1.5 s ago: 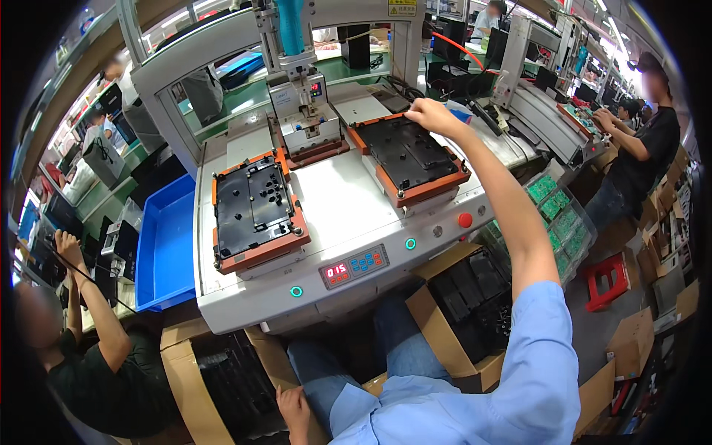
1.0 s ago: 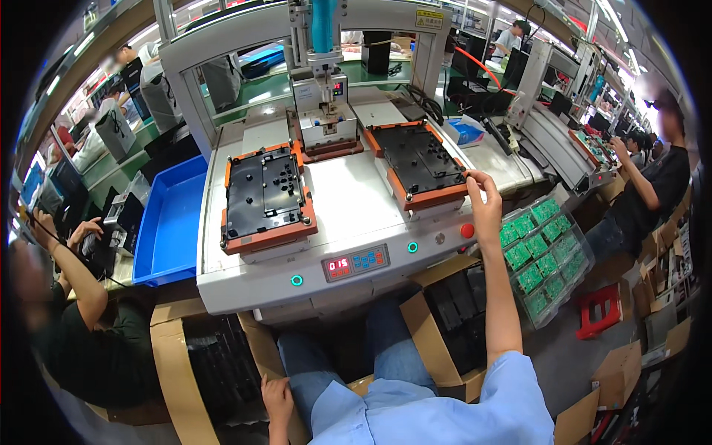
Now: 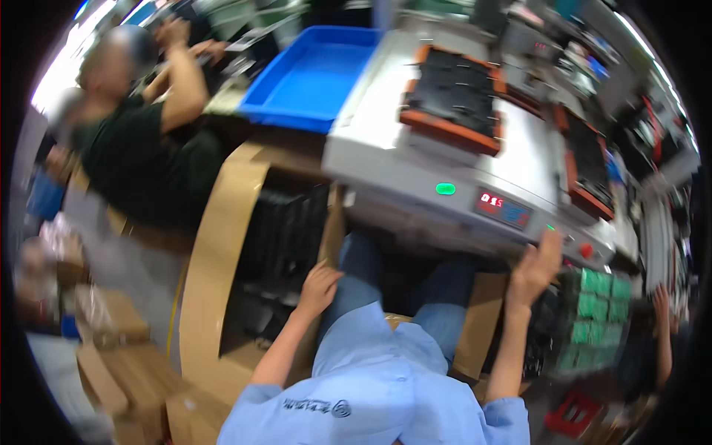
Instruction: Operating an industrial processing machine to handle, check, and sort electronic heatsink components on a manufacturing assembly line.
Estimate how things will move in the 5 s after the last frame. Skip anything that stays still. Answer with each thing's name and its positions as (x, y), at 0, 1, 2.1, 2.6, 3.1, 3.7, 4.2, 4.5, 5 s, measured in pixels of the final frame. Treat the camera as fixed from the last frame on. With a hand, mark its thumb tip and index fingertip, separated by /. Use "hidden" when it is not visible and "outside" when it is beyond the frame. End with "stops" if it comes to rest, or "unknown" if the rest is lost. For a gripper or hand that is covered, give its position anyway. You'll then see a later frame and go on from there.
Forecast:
black ribbed plastic housing: hidden (281, 218) (426, 299) (425, 292) (436, 287) (435, 290) (436, 288) (436, 289) (423, 289)
small button strip: hidden hidden hidden (546, 337) (483, 291) (473, 286) (478, 286) (471, 289) (458, 297)
left hand: (334, 282)/(340, 275) (268, 253)/(257, 248) (412, 308)/(414, 298) (411, 303)/(413, 292) (431, 313)/(428, 292) (435, 317)/(431, 296) (435, 318)/(431, 298) (434, 320)/(431, 303) (411, 319)/(415, 299)
right hand: (533, 245)/(548, 230) (416, 291)/(413, 283) (541, 338)/(543, 336) (544, 343)/(548, 339) (479, 298)/(481, 285) (471, 294)/(479, 282) (479, 295)/(482, 286) (469, 297)/(474, 288) (457, 301)/(460, 287)

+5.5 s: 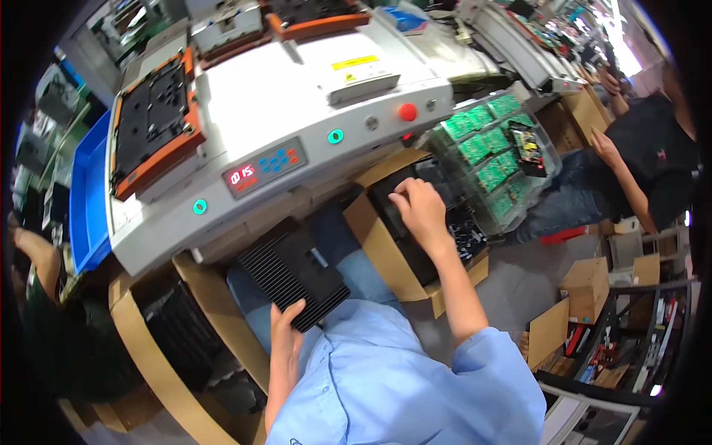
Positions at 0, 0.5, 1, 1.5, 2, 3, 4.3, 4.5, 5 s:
black ribbed plastic housing: (151, 119) (151, 119) (151, 119) (151, 119) (151, 119) (151, 119) (151, 119) (151, 119) (126, 88)
black ribbed plastic housing: (294, 274) (295, 281) (309, 278) (314, 290) (311, 295) (292, 279) (246, 305) (248, 303) (235, 297)
small button strip: (319, 258) (317, 267) (341, 269) hidden hidden hidden hidden hidden hidden
black cover plate with three holes: hidden (422, 167) (373, 291) (338, 297) hidden hidden hidden hidden hidden
left hand: (302, 303)/(293, 285) (296, 306)/(288, 289) (301, 296)/(303, 284) (301, 304)/(303, 292) (308, 306)/(307, 293) (257, 305)/(319, 300) (255, 327)/(240, 299) (253, 324)/(241, 298) (241, 316)/(229, 301)
right hand: (391, 199)/(399, 193) (425, 185)/(433, 184) (368, 255)/(367, 254) (303, 275)/(299, 256) (302, 274)/(300, 240) (327, 270)/(323, 252) (192, 48)/(207, 49) (189, 60)/(212, 64) (162, 76)/(181, 48)

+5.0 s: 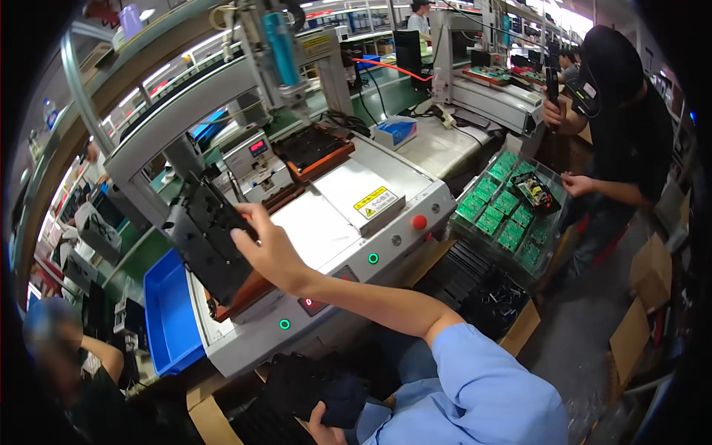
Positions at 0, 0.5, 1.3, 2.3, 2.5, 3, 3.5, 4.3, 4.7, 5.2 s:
black ribbed plastic housing: (209, 239) (417, 116) (409, 155) (409, 155) (409, 155) (409, 155) (409, 155) (409, 155) hidden hidden
black ribbed plastic housing: (316, 390) (313, 396) (308, 385) (292, 309) (263, 250) (242, 234) (238, 245) (232, 258) (237, 255) (237, 254)
left hand: (323, 405)/(311, 395) (308, 407)/(315, 395) (309, 397)/(311, 383) (265, 390)/(247, 365) (274, 391)/(256, 370) (279, 387)/(269, 370) (264, 377)/(255, 360) (277, 289)/(239, 251) (291, 281)/(246, 248) (292, 280)/(245, 248)
right hand: (239, 233)/(243, 210) (439, 118)/(444, 116) (396, 227)/(384, 223) (315, 303)/(314, 296) (286, 237)/(292, 224) (248, 209)/(255, 215) (245, 227)/(263, 230) (239, 244)/(250, 236) (249, 199)/(244, 195) (238, 207)/(240, 204)

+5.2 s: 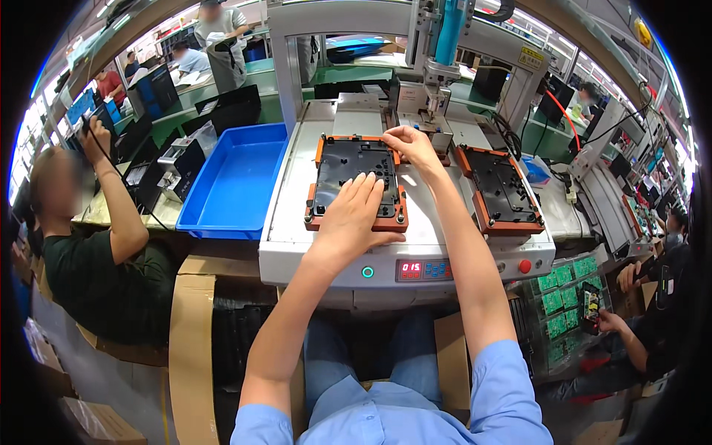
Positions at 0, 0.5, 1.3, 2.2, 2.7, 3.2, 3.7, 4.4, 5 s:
black ribbed plastic housing: (502, 186) (502, 186) (502, 186) (502, 186) (502, 186) (503, 179) (558, 185) hidden hidden
black ribbed plastic housing: (356, 177) (354, 179) (361, 155) stops
left hand: (400, 239)/(379, 180) (388, 232)/(377, 182) (361, 293)/(370, 270) (251, 354)/(238, 345) (253, 356)/(243, 345) (250, 356)/(240, 346) (257, 374)/(248, 367) (245, 374)/(239, 379) (227, 371)/(228, 371)
right hand: (385, 137)/(386, 136) (392, 208)/(402, 199) (372, 312)/(386, 284) (532, 194)/(532, 198) (509, 152)/(512, 156) (521, 178)/(522, 185) (566, 190)/(564, 194) (583, 219)/(580, 211) (428, 342)/(421, 339)

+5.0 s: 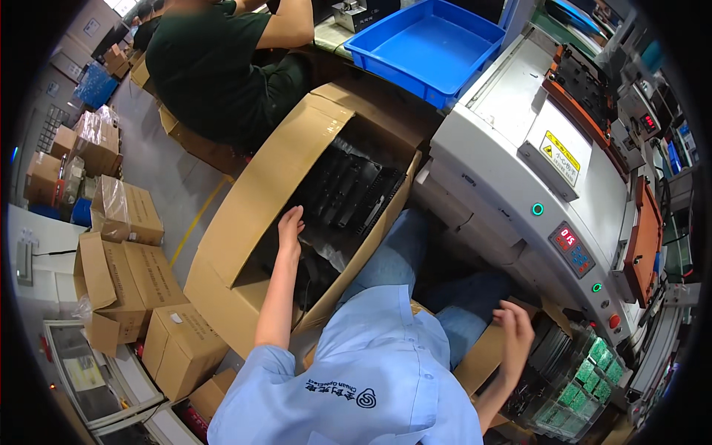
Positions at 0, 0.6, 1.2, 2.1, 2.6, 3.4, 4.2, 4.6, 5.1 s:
black ribbed plastic housing: hidden hidden (306, 152) (443, 315) (464, 291) (466, 298) (467, 306) (456, 301) (453, 300)
small button strip: hidden hidden hidden hidden hidden (545, 385) (489, 324) (480, 310) (477, 310)
left hand: (298, 206)/(297, 205) (304, 185)/(301, 186) (286, 172)/(292, 166) (437, 294)/(448, 287) (450, 290)/(459, 267) (455, 297)/(463, 278) (457, 312)/(463, 289) (450, 296)/(456, 282) unknown
right hand: (510, 314)/(506, 307) (438, 315)/(436, 306) (442, 314)/(443, 302) (484, 360)/(488, 344) (522, 386)/(526, 385) (541, 385)/(550, 378) (492, 327)/(501, 319) (514, 332)/(525, 333) (530, 339)/(541, 341)

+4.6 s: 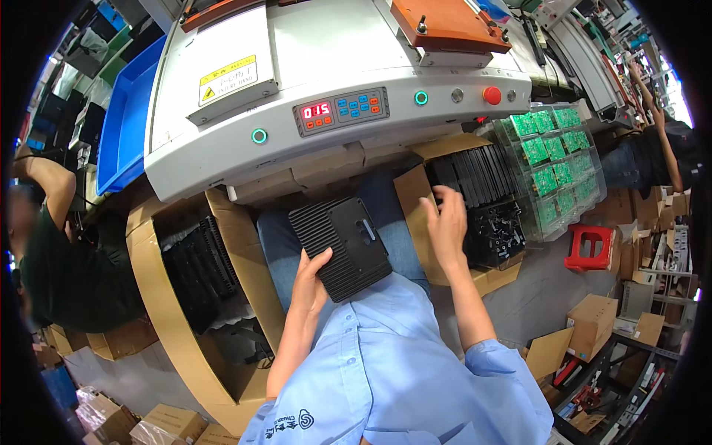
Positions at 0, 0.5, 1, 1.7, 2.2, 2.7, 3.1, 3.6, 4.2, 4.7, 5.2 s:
black cover plate with three holes: hidden hidden hidden hidden hidden hidden hidden (441, 194) (445, 207) (440, 207) (415, 221)
right hand: (423, 205)/(434, 193) (449, 189)/(460, 179) (442, 184)/(464, 173) (444, 189)/(454, 168) (439, 187)/(449, 178) (442, 174)/(439, 157) (446, 189)/(446, 169) (446, 224)/(458, 202) (460, 234)/(467, 229) (460, 228)/(465, 217) (448, 228)/(444, 217)

